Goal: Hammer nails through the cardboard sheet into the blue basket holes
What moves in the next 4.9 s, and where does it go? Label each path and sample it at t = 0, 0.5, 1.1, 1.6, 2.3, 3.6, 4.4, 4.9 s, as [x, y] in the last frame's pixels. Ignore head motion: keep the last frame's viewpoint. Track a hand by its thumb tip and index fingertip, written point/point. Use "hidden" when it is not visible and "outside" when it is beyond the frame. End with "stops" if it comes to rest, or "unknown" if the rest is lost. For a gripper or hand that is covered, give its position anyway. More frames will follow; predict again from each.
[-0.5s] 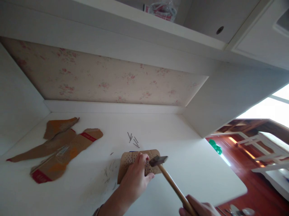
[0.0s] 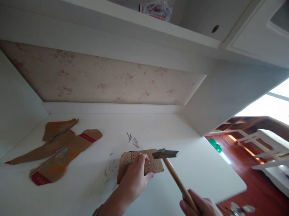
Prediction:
hammer with wooden handle: hidden [182, 159] [177, 156] [176, 156] [176, 159] [174, 161] stops
thin metal nail: hidden hidden hidden hidden [125, 140] [131, 168] [131, 167] [128, 167]
left hand: [151, 174]/[148, 163] [127, 166]/[121, 179] [122, 143]/[117, 148] [132, 142]/[130, 143] [122, 138]/[122, 138] [127, 172]/[129, 167] [127, 173]/[130, 170] [121, 172]/[125, 169]

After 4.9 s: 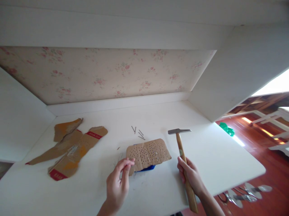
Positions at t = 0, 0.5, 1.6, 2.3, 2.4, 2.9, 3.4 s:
left hand: [127, 166]/[131, 164] [126, 161]/[128, 157] [126, 168]/[129, 165] [129, 166]/[131, 163] stops

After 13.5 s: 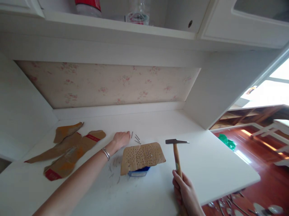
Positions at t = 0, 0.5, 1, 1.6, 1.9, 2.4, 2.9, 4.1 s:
hammer with wooden handle: [177, 161] [177, 161] [173, 156] [154, 141] [154, 143] [157, 145] [158, 145] [160, 146]
perforated cardboard sheet: [142, 157] [142, 157] [142, 157] [134, 152] [134, 152] [135, 153] [135, 153] [137, 151]
thin metal nail: hidden [124, 133] [128, 155] [123, 153] [126, 156] [121, 157] [121, 157] [130, 154]
right hand: [174, 170]/[177, 182] [174, 170]/[177, 183] [168, 162]/[165, 173] [146, 145]/[150, 152] [152, 145]/[150, 154] [151, 148]/[153, 155] [153, 147]/[153, 154] [158, 144]/[156, 151]

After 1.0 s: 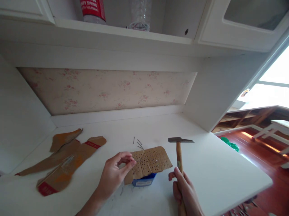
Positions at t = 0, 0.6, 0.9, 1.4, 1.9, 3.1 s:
hammer with wooden handle: [179, 160] [158, 144] [158, 147] [162, 149] [163, 149] [165, 149]
perforated cardboard sheet: [148, 163] [138, 157] [138, 158] [138, 159] [138, 158] [140, 156]
thin metal nail: [132, 160] [126, 158] [129, 162] [124, 163] [125, 163] [134, 159]
left hand: [134, 161]/[132, 158] [122, 160]/[124, 158] [125, 163]/[125, 162] [120, 166]/[123, 162] [121, 166]/[121, 160] [132, 163]/[133, 159]
right hand: [175, 167]/[172, 179] [150, 149]/[155, 156] [156, 148]/[154, 158] [155, 151]/[158, 159] [158, 151]/[158, 159] [162, 148]/[160, 156]

